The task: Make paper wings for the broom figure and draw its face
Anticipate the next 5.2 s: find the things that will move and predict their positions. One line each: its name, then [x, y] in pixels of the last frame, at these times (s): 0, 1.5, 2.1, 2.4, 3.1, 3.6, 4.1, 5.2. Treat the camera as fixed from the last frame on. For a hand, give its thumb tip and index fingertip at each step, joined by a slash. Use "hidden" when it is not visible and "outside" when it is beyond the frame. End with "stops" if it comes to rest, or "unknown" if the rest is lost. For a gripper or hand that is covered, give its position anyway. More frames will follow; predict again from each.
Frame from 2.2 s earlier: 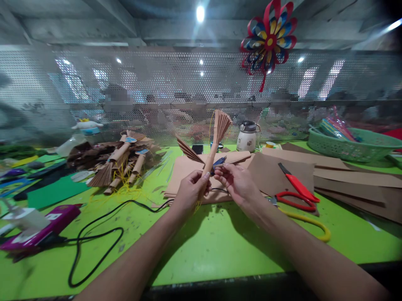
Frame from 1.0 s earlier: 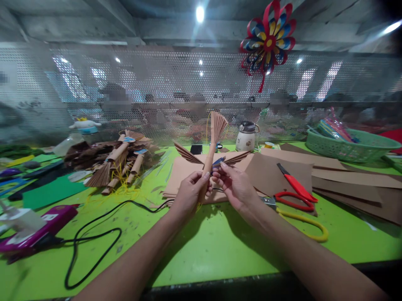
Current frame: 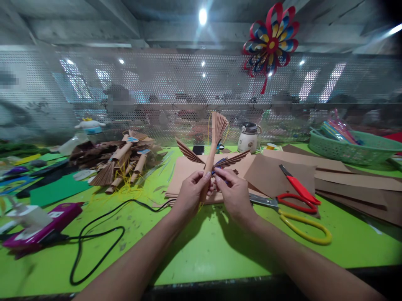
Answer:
brown paper broom figure with wings: [212, 157] [208, 160] [204, 160] [216, 161] [227, 169] [227, 169] [224, 167] [198, 164]
left hand: [213, 174]/[213, 177] [214, 176]/[210, 180] [207, 172]/[206, 179] [214, 177]/[210, 184] [221, 185]/[218, 186] [222, 186]/[219, 191] [221, 184]/[218, 192] [203, 173]/[205, 178]
right hand: [215, 177]/[212, 168] [211, 185]/[209, 169] [230, 168]/[226, 166] [243, 153]/[239, 154] [237, 157]/[234, 160] [235, 158]/[233, 161] [235, 157]/[233, 158] [208, 189]/[206, 197]

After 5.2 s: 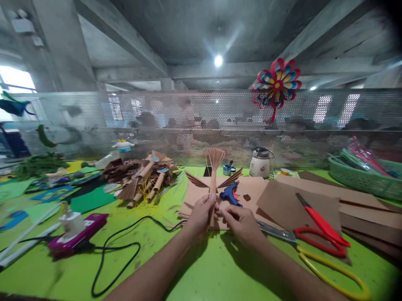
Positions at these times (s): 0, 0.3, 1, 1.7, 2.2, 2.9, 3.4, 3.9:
brown paper broom figure with wings: [213, 186] [214, 185] [218, 183] [218, 182] [215, 186] [216, 187] [211, 185] [202, 180]
left hand: [217, 194]/[219, 200] [218, 194]/[220, 200] [221, 192]/[226, 197] [224, 193]/[228, 200] [224, 193]/[223, 203] [224, 195]/[223, 201] [217, 190]/[218, 192] [207, 185]/[209, 186]
right hand: [222, 211]/[219, 219] [221, 211]/[220, 222] [213, 220]/[211, 213] [216, 215]/[217, 225] [215, 218]/[215, 225] [214, 219]/[214, 223] [213, 221]/[215, 227] [253, 183]/[252, 182]

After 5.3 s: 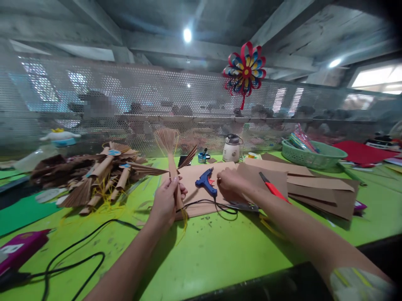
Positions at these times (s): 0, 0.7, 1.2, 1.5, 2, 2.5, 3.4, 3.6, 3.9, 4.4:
brown paper broom figure with wings: [173, 172] [166, 172] [171, 172] [176, 174] [179, 173] [180, 175] [157, 167] [167, 178] stops
left hand: [181, 178]/[182, 179] [173, 175]/[174, 176] [179, 177]/[179, 178] [182, 180]/[182, 181] [185, 181]/[186, 182] [186, 181]/[187, 183] [159, 173]/[161, 178] [168, 179]/[165, 180] [170, 181]/[167, 189] [170, 182]/[165, 190]

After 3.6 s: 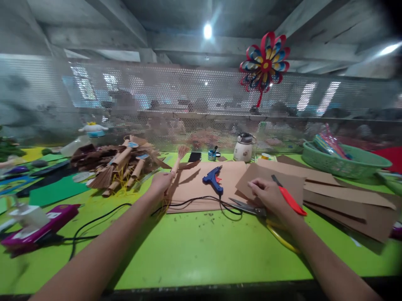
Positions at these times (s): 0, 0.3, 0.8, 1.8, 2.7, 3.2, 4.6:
brown paper broom figure with wings: [175, 171] [178, 170] [177, 172] [176, 180] stops
red utility knife: [288, 197] [288, 197] [288, 197] [280, 186] [339, 191] [335, 194] [335, 194]
dark brown paper sheet: [271, 185] [271, 185] [271, 185] [261, 184] [313, 178] [313, 182] [313, 182]
small tan paper piece: hidden hidden hidden hidden [270, 182] [269, 183] [216, 206]
left hand: [175, 173]/[173, 173] [177, 174]/[175, 181] [177, 175]/[173, 182] [193, 182]/[194, 178] [191, 181]/[191, 179] [194, 182]/[194, 180] [213, 197]/[222, 204]
right hand: [248, 183]/[250, 190] [245, 185]/[245, 186] [270, 170]/[269, 168] [283, 184]/[285, 180] [338, 176]/[345, 173] [275, 179]/[274, 176] [219, 202]/[209, 197]

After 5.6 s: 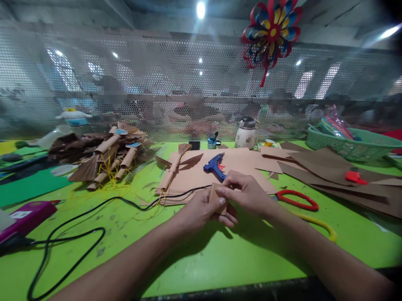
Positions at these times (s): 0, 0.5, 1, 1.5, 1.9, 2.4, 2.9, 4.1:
small tan paper piece: [217, 200] [219, 200] [220, 195] [216, 187] [214, 181] [225, 191] [221, 186] [214, 183]
left hand: [231, 195]/[234, 206] [232, 195]/[238, 207] [223, 189]/[215, 205] [216, 183]/[212, 197] [213, 178]/[209, 192] [226, 188]/[222, 199] [223, 185]/[220, 192] [214, 177]/[213, 186]
right hand: [220, 190]/[226, 195] [220, 188]/[225, 192] [222, 182]/[225, 191] [217, 186]/[228, 198] [217, 186]/[231, 199] [231, 172]/[240, 189] [229, 175]/[237, 196] [223, 181]/[221, 187]

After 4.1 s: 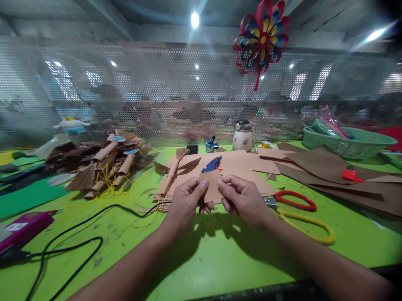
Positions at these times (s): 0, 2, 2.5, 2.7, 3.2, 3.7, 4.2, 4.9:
scissors with red and yellow handles: [272, 202] [227, 215] [225, 212] [225, 210] [224, 207] [209, 203] [210, 204] [218, 198]
small tan paper piece: [212, 186] [184, 167] [184, 167] [184, 167] [191, 171] [191, 173] [191, 174] [197, 176]
left hand: [210, 181]/[210, 190] [182, 169]/[187, 167] [182, 169]/[187, 168] [181, 170]/[187, 169] [190, 168]/[195, 171] [190, 169]/[196, 172] [191, 168]/[194, 172] [197, 172]/[201, 179]
right hand: [219, 185]/[218, 191] [241, 211]/[223, 225] unknown

